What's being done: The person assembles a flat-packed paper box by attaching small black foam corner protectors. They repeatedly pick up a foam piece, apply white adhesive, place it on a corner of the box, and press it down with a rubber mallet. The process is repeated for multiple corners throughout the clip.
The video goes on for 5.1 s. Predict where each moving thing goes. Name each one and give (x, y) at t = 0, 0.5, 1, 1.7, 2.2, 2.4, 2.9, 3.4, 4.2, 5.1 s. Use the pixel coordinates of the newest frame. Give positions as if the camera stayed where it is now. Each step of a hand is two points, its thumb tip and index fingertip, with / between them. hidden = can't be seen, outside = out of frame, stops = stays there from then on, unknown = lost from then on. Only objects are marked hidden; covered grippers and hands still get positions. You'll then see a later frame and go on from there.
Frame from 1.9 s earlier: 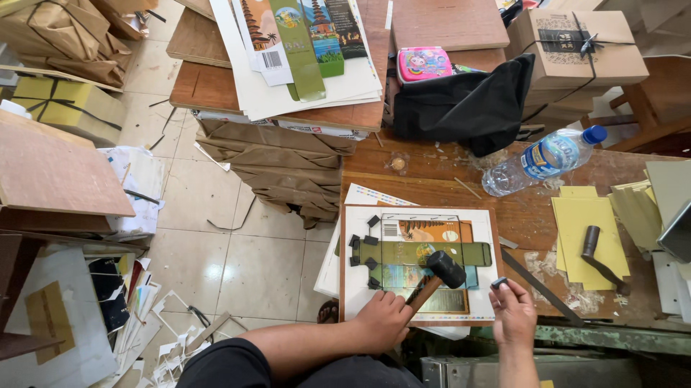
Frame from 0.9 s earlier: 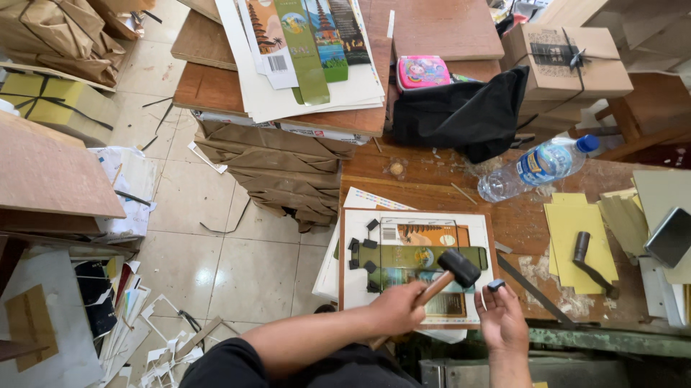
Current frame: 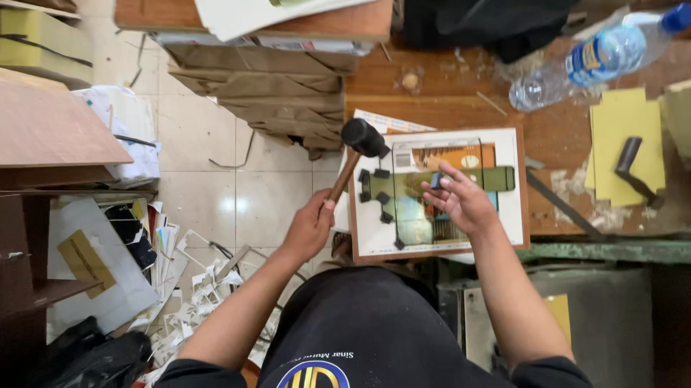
black rubber mallet with wooden handle: (357, 151) (372, 149) (372, 145) (417, 108) (413, 113) (375, 123) (353, 129) (337, 145) (316, 160) (388, 162)
wooden die board with printed box layout: (437, 195) (437, 195) (437, 195) (437, 195) (437, 195) (437, 195) (436, 196) (430, 211) (429, 207) (434, 204)
white printed sheet with colour bars: (387, 123) (387, 123) (387, 123) (387, 123) (387, 123) (387, 123) (387, 123) (414, 136) (420, 138) (420, 138)
small black foam piece: (437, 181) (431, 191) (428, 196) (384, 193) (409, 179) (501, 182) (499, 199) (495, 185) (397, 158) hidden
left hand: (327, 200)/(336, 195) (341, 186)/(341, 198) (347, 188)/(344, 197) (376, 151)/(374, 150) (365, 153)/(365, 152) (342, 174)/(343, 174) (350, 191)/(344, 183) (340, 201)/(336, 200) (324, 215)/(321, 218) (360, 190)/(347, 203)
right hand: (443, 183)/(441, 164) (437, 190)/(442, 165) (435, 193)/(441, 167) (387, 187)/(388, 157) (411, 175)/(418, 153) (505, 178)/(523, 165) (503, 199)/(520, 186) (492, 186)/(503, 177) (398, 162)/(393, 153) (411, 196)/(412, 185)

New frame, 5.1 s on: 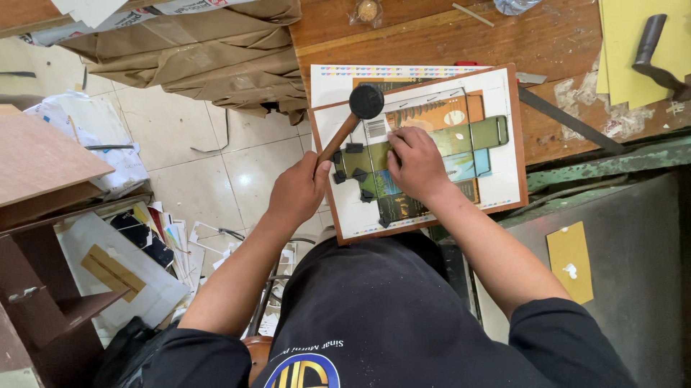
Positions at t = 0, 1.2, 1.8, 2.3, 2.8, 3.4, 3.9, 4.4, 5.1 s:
black rubber mallet with wooden handle: (355, 117) (356, 63) (406, 45) (413, 181) stops
small black foam piece: hidden hidden hidden (553, 302) (553, 302) (554, 305) (571, 266) (574, 273) (606, 300)
small black foam piece: hidden hidden hidden hidden (587, 354) (573, 355) (588, 318) (593, 318) (612, 331)
left hand: (326, 161)/(318, 176) (340, 129)/(327, 142) (357, 101)/(354, 100) (378, 215)/(364, 215) (481, 280)/(487, 276) (556, 312)/(573, 314) (583, 283)/(595, 275) (579, 282)/(592, 283) (613, 317)/(626, 307)
right hand: (390, 150)/(389, 137) (392, 150)/(389, 138) (375, 140)/(374, 118) (443, 259)/(446, 248) (560, 358)/(561, 373) (567, 351)/(568, 348) (583, 318)/(584, 314) (589, 322)/(587, 316) (608, 335)/(623, 327)

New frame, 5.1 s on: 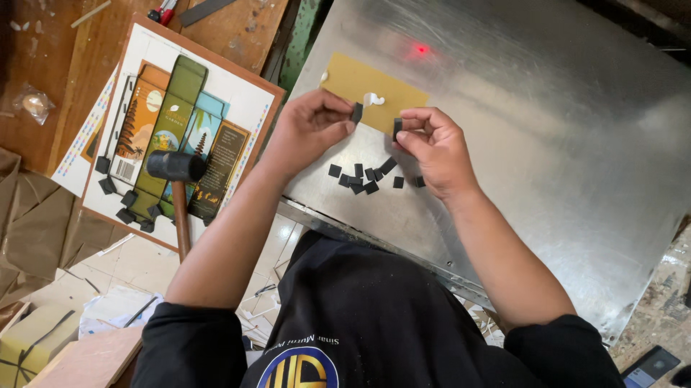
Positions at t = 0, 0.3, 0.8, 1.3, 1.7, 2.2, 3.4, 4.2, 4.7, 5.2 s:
black rubber mallet with wooden handle: (178, 182) (178, 182) (178, 182) (178, 182) (178, 182) (178, 182) (178, 182) (190, 178) (17, 144) (57, 161)
small black foam piece: (356, 112) (341, 168) (272, 212) (186, 247) (85, 284) (23, 312) (114, 131) (105, 162) stops
small black foam piece: (397, 128) (362, 164) (308, 214) (227, 225) (118, 247) (84, 275) (158, 166) (146, 119) (151, 116) (153, 115)
left hand: (351, 128)/(349, 108) (338, 187)/(335, 170) (265, 236)/(262, 228) (174, 274)/(167, 267) (65, 310)/(55, 309) (10, 334)/outside (107, 136)/(96, 134) (166, 236)/(154, 227) (22, 229)/(36, 213) (43, 220)/(65, 215)
right hand: (401, 135)/(405, 113) (371, 168)/(366, 146) (320, 215)/(307, 194) (239, 225)/(223, 207) (124, 244)/(107, 231) (83, 270)/(68, 263) (165, 161)/(160, 156) (144, 118)/(138, 108) (147, 118)/(147, 106) (149, 118)/(148, 106)

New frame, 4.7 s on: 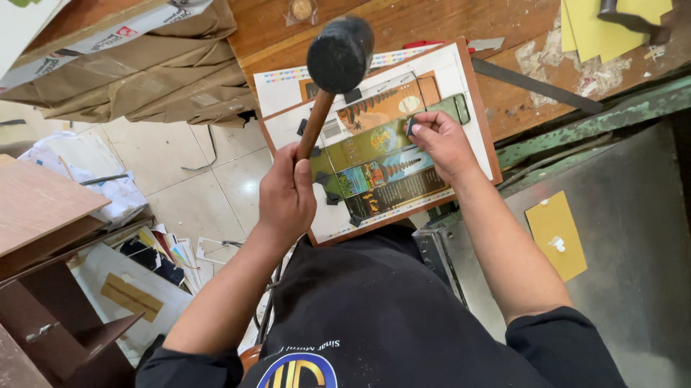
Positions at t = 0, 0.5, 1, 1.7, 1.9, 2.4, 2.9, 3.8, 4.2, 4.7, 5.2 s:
black rubber mallet with wooden handle: (331, 78) (330, 106) (275, 113) (215, 140) (208, 145) (204, 165) (225, 154) (342, 105) (341, 90) (324, 120) (350, 165)
wooden die board with printed box layout: (380, 141) (380, 141) (379, 138) (350, 159) (347, 162) (344, 162) (348, 154) stops
white printed sheet with colour bars: (297, 82) (297, 82) (336, 70) (347, 72) (357, 74) stops
small black foam piece: (411, 126) (413, 126) (489, 93) (457, 130) (441, 107) (353, 103) (350, 103) hidden hidden hidden (344, 99)
left hand: (300, 163)/(309, 151) (310, 163)/(311, 160) (271, 181)/(286, 184) (236, 195)/(256, 206) (233, 201)/(253, 209) (228, 224)/(249, 229) (241, 218)/(260, 222) (315, 167)/(310, 175) (314, 162)/(307, 170) (300, 190)/(296, 196) (324, 210)/(314, 202)
right hand: (411, 127)/(415, 116) (411, 127)/(415, 116) (492, 94)/(499, 82) (453, 134)/(461, 120) (435, 114)/(445, 102) (352, 107)/(342, 102) (354, 106)/(344, 103) (356, 145)/(360, 128) (359, 148)/(362, 127) (368, 147)/(366, 129) (428, 279)/(424, 266)

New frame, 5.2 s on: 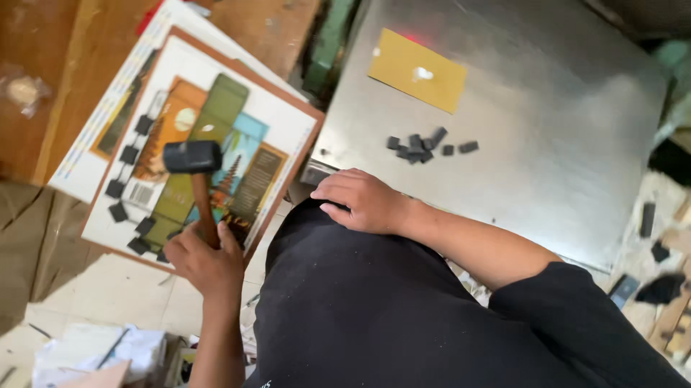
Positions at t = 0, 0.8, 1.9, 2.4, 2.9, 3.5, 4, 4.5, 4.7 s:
small black foam piece: (437, 136) hidden (422, 89) (452, 73) (450, 73) (523, 89) (539, 93) (491, 152) (425, 163)
small black foam piece: (469, 147) (514, 147) (484, 94) (486, 93) (485, 92) (515, 93) (514, 111) (469, 132) (428, 145)
left hand: (218, 227)/(199, 229) (475, 147)/(484, 140) (413, 108)/(412, 80) (441, 82)/(447, 70) (441, 80)/(445, 69) (500, 106)/(510, 90) (516, 110)/(523, 98) (470, 166)/(480, 155) (417, 176)/(421, 166)
right hand: (323, 206)/(313, 198) (496, 154)/(492, 147) (465, 105)/(458, 95) (466, 105)/(461, 98) (467, 105)/(460, 97) (492, 107)/(493, 96) (491, 125)/(490, 112) (458, 137)/(451, 126) (425, 146)/(417, 133)

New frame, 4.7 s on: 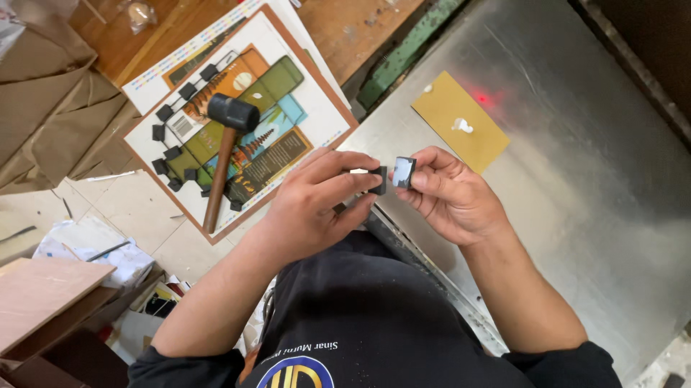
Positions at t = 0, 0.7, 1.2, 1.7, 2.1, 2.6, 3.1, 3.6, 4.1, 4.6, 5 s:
black rubber mallet with wooden handle: (230, 129) (230, 129) (230, 129) (230, 129) (230, 129) (230, 129) (230, 129) (239, 139) (239, 129) (245, 100) (248, 84)
small black foam piece: (378, 180) (193, 152) (198, 97) (230, 85) (237, 96) (257, 70) (266, 70) (262, 66) stops
small black foam piece: (404, 172) (264, 156) (267, 131) (273, 100) (275, 114) (314, 111) (312, 119) (315, 118) (307, 118) (314, 123) (311, 125)
left hand: (376, 193)/(382, 184) (195, 169)/(191, 161) (200, 107)/(195, 92) (224, 91)/(223, 87) (242, 103)/(231, 93) (263, 76)/(249, 65) (277, 73)/(251, 66) (218, 168)/(199, 161) (211, 175)/(225, 177) (217, 144)/(228, 151) (217, 128)/(223, 137)
right hand: (414, 178)/(411, 163) (270, 151)/(260, 143) (278, 127)/(268, 122) (283, 101)/(283, 94) (282, 116)/(277, 108) (323, 114)/(319, 106) (319, 121)/(317, 114) (316, 118)/(313, 102) (304, 118)/(307, 94) (314, 122)/(312, 97) (311, 125)/(310, 95)

